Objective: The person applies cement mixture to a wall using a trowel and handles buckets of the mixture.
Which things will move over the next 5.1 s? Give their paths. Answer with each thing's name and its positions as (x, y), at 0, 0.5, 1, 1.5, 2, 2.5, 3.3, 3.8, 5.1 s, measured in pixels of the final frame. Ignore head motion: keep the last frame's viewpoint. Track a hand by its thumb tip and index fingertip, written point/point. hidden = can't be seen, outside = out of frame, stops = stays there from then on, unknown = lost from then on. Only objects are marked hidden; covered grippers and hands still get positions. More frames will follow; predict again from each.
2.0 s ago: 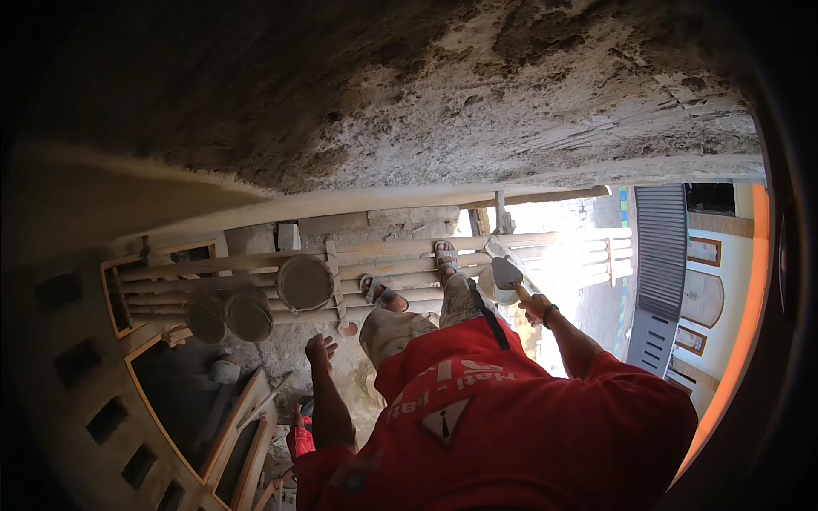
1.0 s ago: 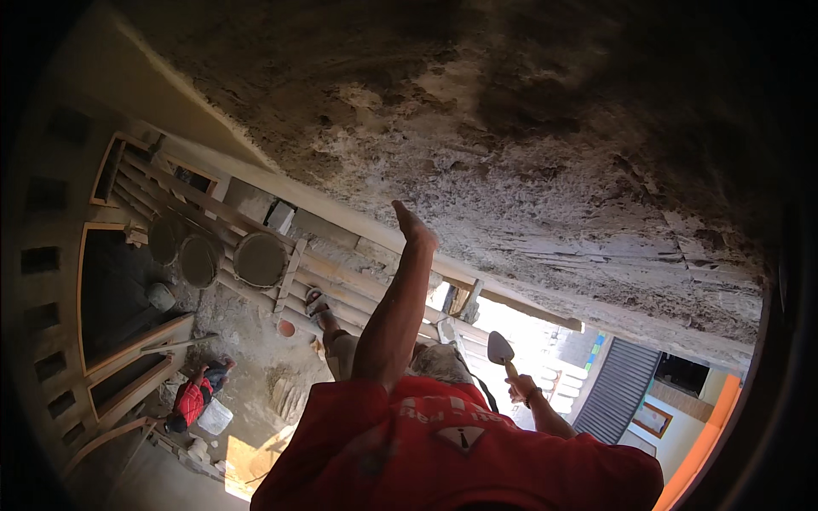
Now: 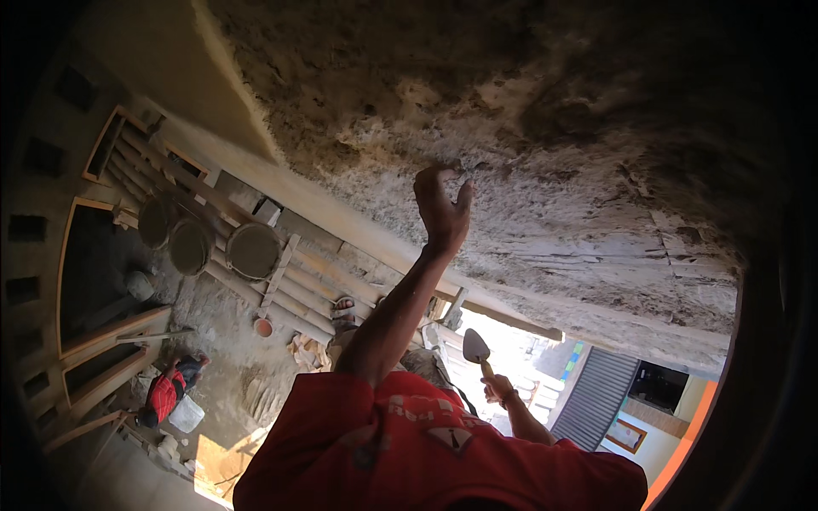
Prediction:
pointed steel trowel with wooden handle: (478, 351) (478, 359) (481, 355) (482, 343) (482, 351) (476, 339) (477, 327) (476, 329) (472, 354)
left hand: (469, 186)/(452, 174) (461, 187)/(455, 179) (464, 179)/(453, 183) (443, 209)/(435, 204) (456, 189)/(454, 190) (460, 198)/(447, 194) (307, 330)/(302, 323) (319, 294)/(317, 288) (317, 293)/(318, 289)
right hand: (482, 380)/(487, 388) (481, 386)/(484, 394) (483, 383)/(485, 389) (486, 374)/(489, 379) (487, 379)/(490, 383) (484, 368)/(488, 372) (481, 354)/(485, 360) (476, 356)/(480, 367) (465, 380)/(467, 387)

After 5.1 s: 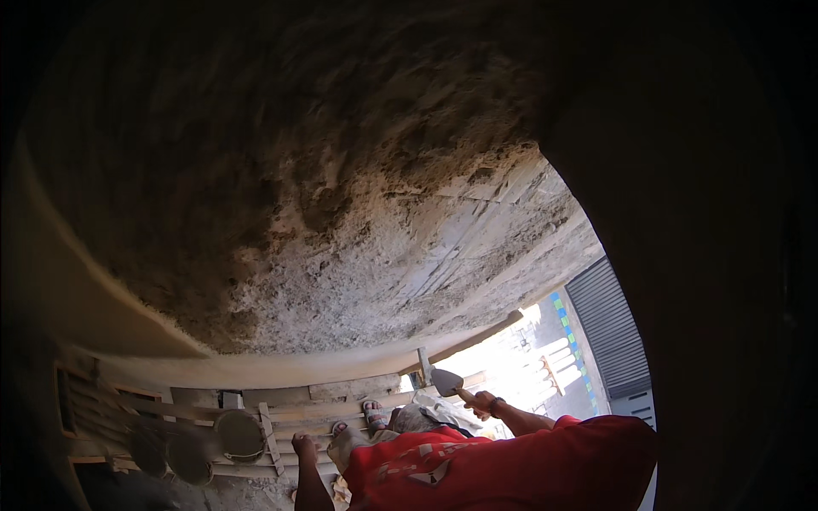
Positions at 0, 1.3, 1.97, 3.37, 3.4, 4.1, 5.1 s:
pointed steel trowel with wooden handle: (451, 386) (451, 390) (397, 403) (381, 423) (381, 422) (381, 419) (376, 411)
small white bucket with wire handle: hidden (420, 418) hidden (432, 428) (432, 428) (446, 428) (483, 394)
left hand: (307, 434)/(305, 431) (303, 440)/(305, 440) (409, 406)/(415, 411) (396, 423)/(398, 429) (396, 423)/(398, 429) (397, 423)/(398, 430) (391, 416)/(389, 423)
right hand: (463, 407)/(471, 410) (469, 408)/(479, 411) (421, 415)/(424, 416) (450, 434)/(451, 436) (451, 434)/(451, 436) (480, 430)/(480, 432) (510, 388)/(511, 391)

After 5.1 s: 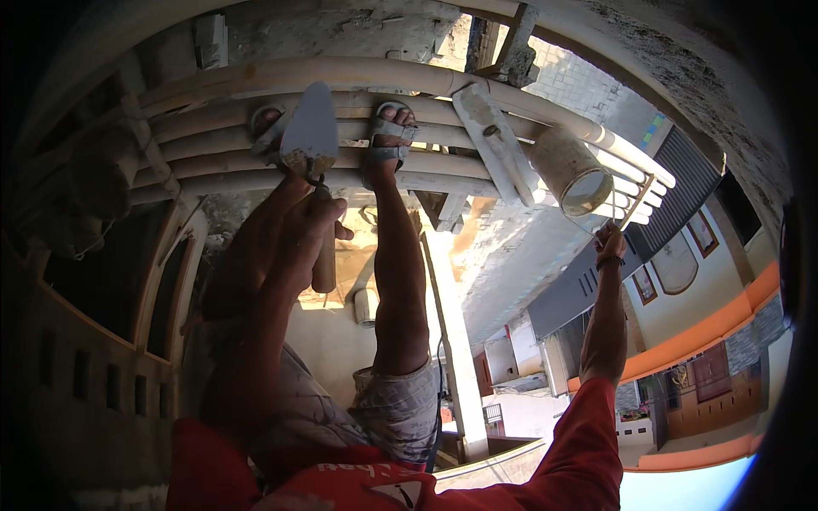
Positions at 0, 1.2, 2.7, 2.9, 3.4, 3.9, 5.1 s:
pointed steel trowel with wooden handle: (312, 156) (329, 156) (312, 143) (358, 102) (514, 93) (490, 61) (121, 144)
small white bucket with wire handle: (571, 172) (566, 164) (527, 192) (527, 192) (527, 192) (527, 192) hidden
left hand: (344, 202)/(339, 196) (360, 205)/(357, 209) (333, 166)/(366, 164) (344, 146)/(368, 152) (384, 137)/(399, 128) (298, 169)/(317, 149) (250, 129)/(272, 114)
right hand: (610, 221)/(607, 226) (601, 212)/(597, 213) (353, 192)/(359, 171) (399, 143)/(415, 151) (557, 153)/(562, 145) (532, 117)/(545, 111) (110, 120)/(106, 111)

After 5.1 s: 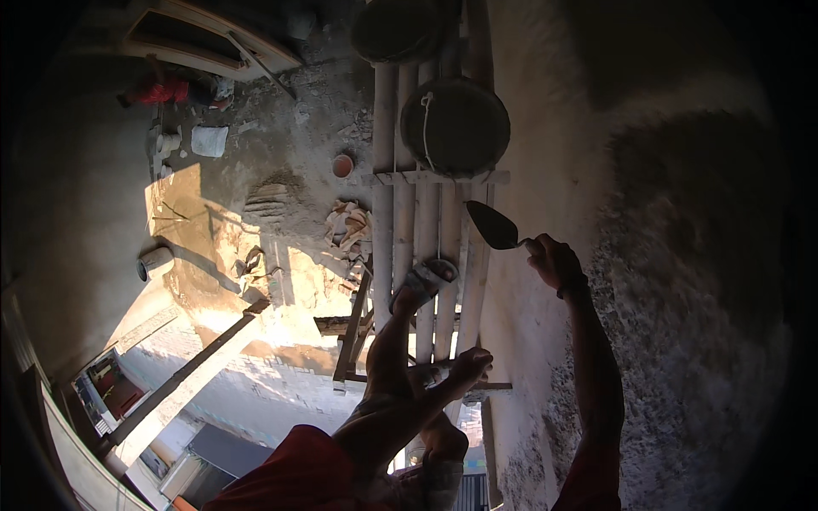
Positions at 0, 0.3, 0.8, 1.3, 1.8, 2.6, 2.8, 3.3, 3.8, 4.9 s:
pointed steel trowel with wooden handle: (502, 234) (490, 213) (506, 160) (497, 173) (518, 149) (524, 94) (525, 119) (475, 159) (511, 132) (510, 192)
right hand: (533, 258)/(537, 248) (521, 213)/(522, 209) (545, 175)/(541, 166) (528, 174)/(529, 168) (552, 157)/(550, 149) (563, 134)/(553, 114) (558, 160)/(550, 143) (502, 207)/(502, 189) (496, 156)/(500, 155) (508, 237)/(512, 230)

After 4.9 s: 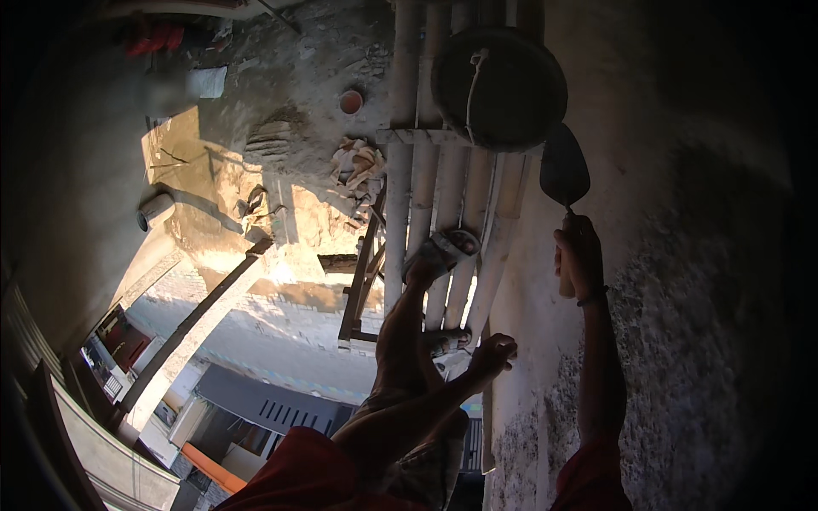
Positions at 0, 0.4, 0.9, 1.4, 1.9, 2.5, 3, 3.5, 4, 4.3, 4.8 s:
pointed steel trowel with wooden handle: (565, 181) (429, 172) (440, 154) (464, 151) (414, 163) (515, 149) (540, 375) (512, 418) (491, 469) (479, 458) (484, 460)
mortar bucket with rope handle: (498, 89) (498, 89) (498, 89) (498, 89) (498, 89) (498, 89) (498, 89) (502, 92) (491, 134) (472, 217) (497, 324)
left hand: (514, 345)/(514, 346) (509, 361)/(505, 357) (511, 359)/(504, 356) (516, 359)/(508, 355) (510, 355)/(507, 350) (503, 352)/(498, 349) (478, 289)/(470, 279) (497, 70)/(490, 74) (492, 123)/(477, 126) (492, 212)/(478, 217) (500, 346)/(487, 358)
right hand: (555, 235)/(559, 225) (432, 219)/(438, 211) (437, 196)/(442, 189) (472, 190)/(472, 185) (428, 219)/(433, 209) (524, 183)/(517, 182) (523, 403)/(522, 406) (496, 447)/(495, 447) (474, 485)/(470, 485) (463, 478)/(459, 477) (472, 474)/(470, 474)

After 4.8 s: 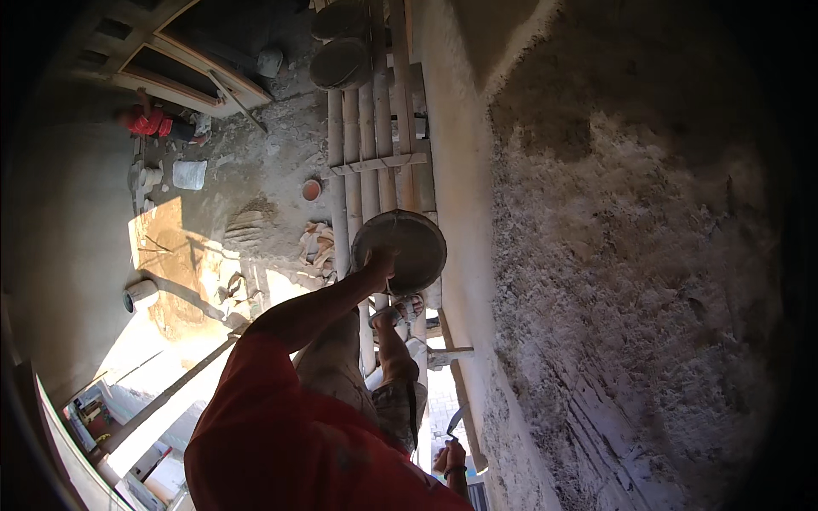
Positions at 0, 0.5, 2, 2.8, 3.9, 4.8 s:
pointed steel trowel with wooden handle: (454, 425) (453, 430) (447, 239) (440, 258) (440, 276) (438, 279)
mortar bucket with rope handle: (399, 253) (387, 268) (373, 220) stops
left hand: (395, 249)/(386, 255) (394, 260)/(387, 267) (332, 220)/(333, 214) (337, 228)/(327, 223) (333, 228)/(328, 221) (336, 225)/(345, 222)
right hand: (446, 442)/(445, 445) (448, 448)/(448, 451) (443, 267)/(447, 263) (433, 283)/(438, 282) (433, 296)/(437, 296) (434, 297)/(437, 297)

